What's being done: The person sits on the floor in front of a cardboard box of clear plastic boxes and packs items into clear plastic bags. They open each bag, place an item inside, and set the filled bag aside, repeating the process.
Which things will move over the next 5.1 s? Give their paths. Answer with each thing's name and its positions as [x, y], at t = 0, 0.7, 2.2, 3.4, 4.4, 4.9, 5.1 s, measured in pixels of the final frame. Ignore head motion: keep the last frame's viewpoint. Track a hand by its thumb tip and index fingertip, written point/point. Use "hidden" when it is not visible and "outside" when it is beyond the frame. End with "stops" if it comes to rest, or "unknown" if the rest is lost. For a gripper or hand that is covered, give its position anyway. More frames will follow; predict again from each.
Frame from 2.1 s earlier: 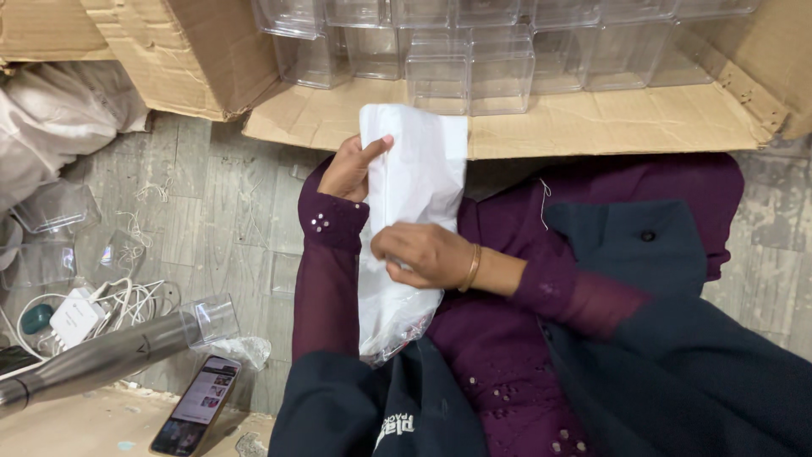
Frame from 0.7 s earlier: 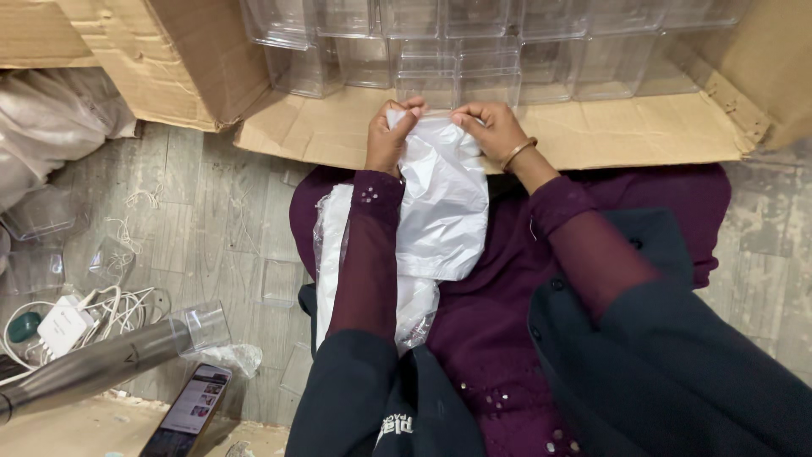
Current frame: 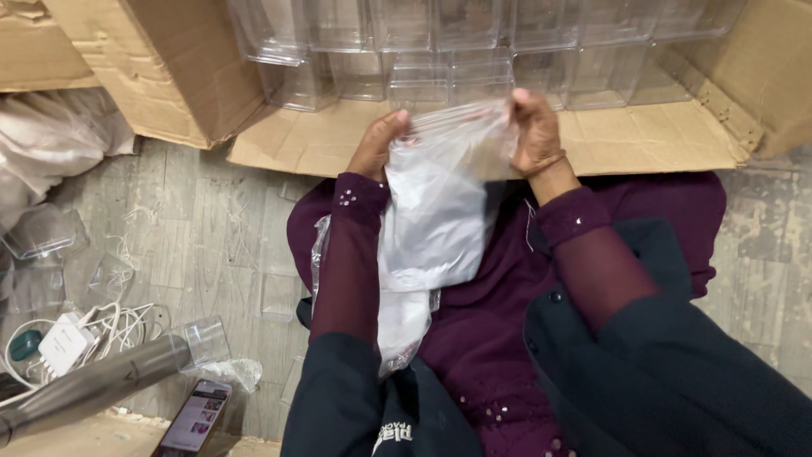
bunch of thin whitish plastic bags: [434, 222] [456, 235] [449, 231] [422, 233] [431, 235] [449, 259] [447, 262]
clear plastic bag: [450, 165] [486, 186] hidden hidden hidden hidden hidden
clear plastic bag: hidden hidden hidden [442, 166] [458, 153] [466, 198] [466, 206]
left hand: [408, 114]/[412, 127] [442, 130]/[451, 123] [426, 129]/[444, 109] [429, 146]/[424, 138] [397, 127]/[396, 113] [419, 168]/[425, 161] [436, 143]/[437, 137]
right hand: [510, 94]/[509, 107] [538, 130]/[533, 119] unknown

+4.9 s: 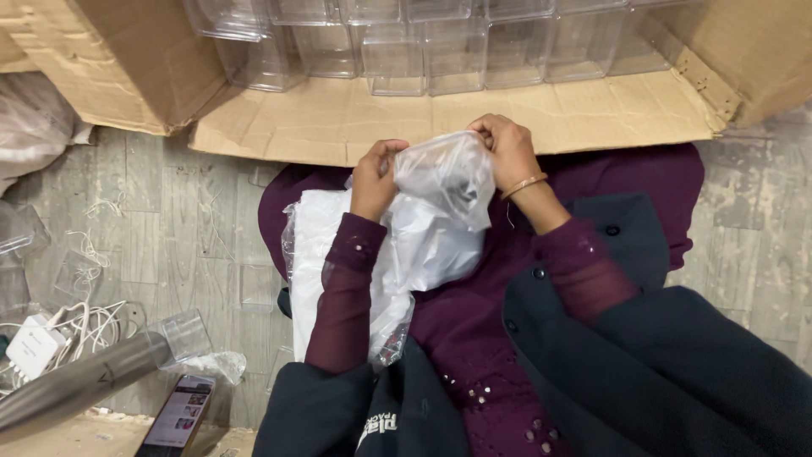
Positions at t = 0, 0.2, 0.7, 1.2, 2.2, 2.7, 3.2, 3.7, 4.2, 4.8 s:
bunch of thin whitish plastic bags: [431, 241] [430, 244] [420, 203] [431, 200] [438, 217] [443, 189] [441, 203] [432, 182] [454, 196] [451, 235]
clear plastic bag: [447, 178] [446, 187] [787, 159] hidden hidden hidden hidden hidden hidden hidden
clear plastic bag: hidden hidden hidden hidden hidden [449, 163] [462, 158] [464, 118] [494, 142] [503, 220]
left hand: [397, 149]/[403, 141] [413, 121]/[414, 115] [373, 95]/[380, 87] [382, 87]/[405, 75] [376, 98]/[404, 70] [423, 101]/[431, 94] [438, 93]/[446, 99] [416, 71]/[410, 61] [445, 95]/[453, 92] [487, 106]/[485, 103]
right hand: [472, 130]/[469, 126] [474, 127]/[452, 138] outside unknown

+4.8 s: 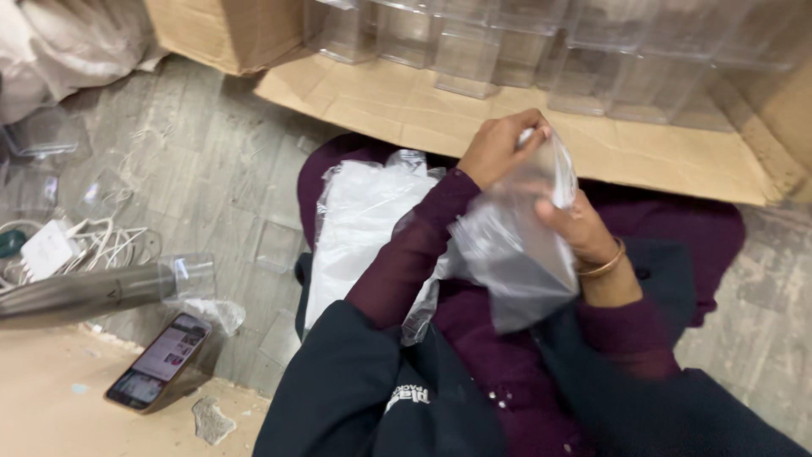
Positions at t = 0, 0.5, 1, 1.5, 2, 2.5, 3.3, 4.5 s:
bunch of thin whitish plastic bags: [472, 244] [481, 216] [497, 212] [485, 229] [485, 233] [442, 184] [457, 249] [493, 219]
clear plastic bag: [527, 241] [774, 252] hidden hidden hidden hidden hidden hidden
clear plastic bag: hidden hidden hidden [513, 184] [509, 189] [474, 114] [518, 129] hidden
left hand: [539, 128]/[537, 124] [486, 107]/[506, 119] [485, 102]/[516, 114] [516, 135]/[513, 131] [489, 128]/[503, 140] [442, 75]/[432, 75] [447, 147]/[450, 146] [504, 102]/[524, 126]
right hand: [573, 206]/[542, 195] outside [548, 165]/[566, 136] [549, 144]/[544, 137] [550, 135]/[542, 136] [521, 56]/[518, 51] [528, 169]/[527, 158] outside

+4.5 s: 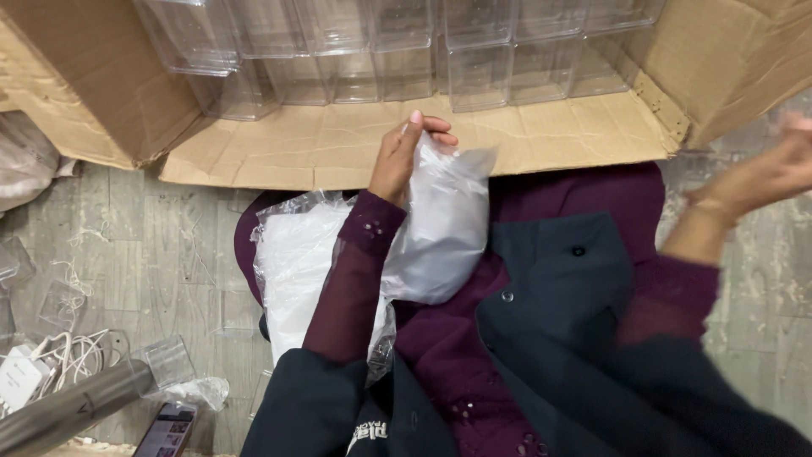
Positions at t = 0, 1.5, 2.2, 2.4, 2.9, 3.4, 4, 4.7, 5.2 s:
bunch of thin whitish plastic bags: [440, 226] [451, 200] [447, 253] [437, 266] [457, 216] [470, 219] [460, 236] [448, 196] [445, 258]
clear plastic bag: hidden [497, 132] [505, 219] [499, 244] [703, 200] [759, 154] stops
clear plastic bag: hidden hidden hidden hidden hidden hidden [485, 185] [475, 136] [529, 219]
left hand: [416, 114]/[445, 129] [443, 83]/[441, 79] [460, 151]/[460, 153] [496, 129]/[488, 135] [447, 107]/[472, 124] [456, 112]/[487, 134] [470, 140]/[470, 150] [436, 88]/[431, 92] [462, 156]/[461, 155]
right hand: [796, 122]/[789, 93] [519, 76]/[513, 57] [538, 158]/[533, 158] [530, 196]/[492, 199] [770, 215]/[752, 212] [563, 170]/[587, 134] [513, 143]/[510, 149] [515, 80]/[508, 70] [533, 172]/[535, 162]

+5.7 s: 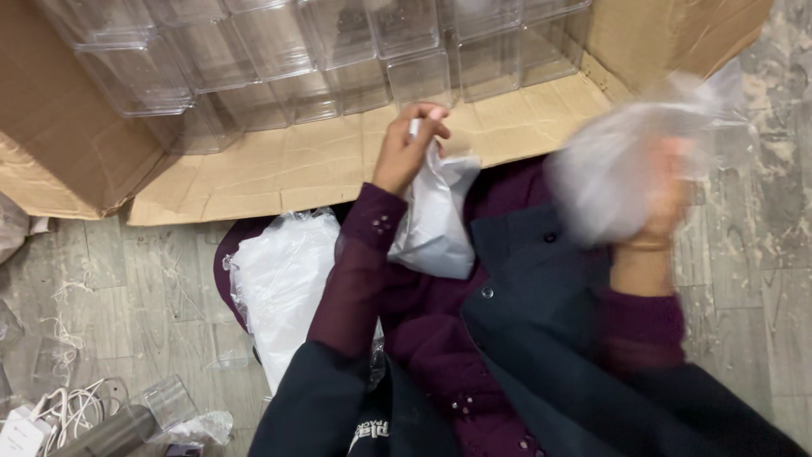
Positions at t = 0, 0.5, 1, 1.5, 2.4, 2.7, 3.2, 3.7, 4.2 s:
bunch of thin whitish plastic bags: [434, 216] [426, 226] [436, 209] [438, 217] [426, 202] [420, 229] [429, 258] [433, 224] [435, 222]
clear plastic bag: [622, 165] [729, 78] hidden hidden hidden hidden hidden hidden hidden
clear plastic bag: hidden hidden hidden [444, 177] [430, 140] [458, 201] [487, 212] [657, 200] hidden
left hand: [442, 115]/[448, 117] [427, 148]/[434, 142] [413, 129]/[434, 123] [429, 134]/[422, 138] [389, 88]/[388, 88] [405, 140]/[404, 126] [430, 148]/[430, 151] [442, 122]/[451, 124] [421, 114]/[447, 141]
right hand: [634, 178]/[621, 149] [758, 74]/[741, 69] [458, 153]/[463, 133] [459, 139]/[456, 129] [460, 73]/[450, 57] [501, 129]/[493, 110] [511, 152]/[498, 152] [718, 192]/[678, 173] [698, 115]/[749, 103]

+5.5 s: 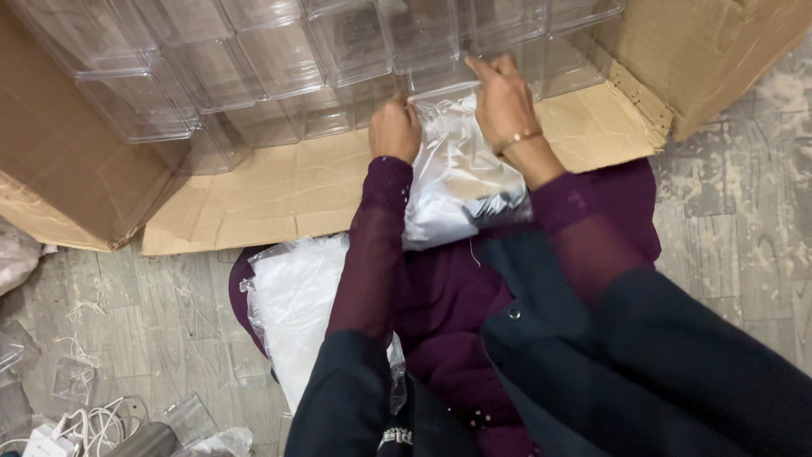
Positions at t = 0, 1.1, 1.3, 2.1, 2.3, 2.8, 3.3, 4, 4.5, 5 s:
bunch of thin whitish plastic bags: [438, 203] [444, 285] [463, 239] [451, 232] [459, 229] [467, 219] [465, 224] [429, 211] [446, 240] [455, 251]
clear plastic bag: [467, 159] [493, 261] [592, 230] hidden hidden hidden hidden hidden hidden hidden
clear plastic bag: hidden hidden hidden hidden hidden hidden [474, 191] [464, 172] [490, 215] [504, 247]
left hand: [410, 101]/[408, 99] [503, 143]/[492, 147] [504, 156]/[490, 158] [463, 135]/[479, 147] [461, 130]/[487, 145] [465, 151]/[454, 155] [459, 156]/[455, 152] [405, 115]/[393, 113] [434, 165]/[438, 153] [480, 148]/[476, 151]
right hand: [486, 84]/[469, 56] [519, 234]/[491, 227] [634, 187]/[604, 190] [717, 137]/[715, 119] [531, 192]/[538, 154] [506, 162]/[501, 156] [497, 160]/[497, 154] [477, 87]/[465, 81] [547, 157]/[544, 137] [542, 190]/[511, 194]

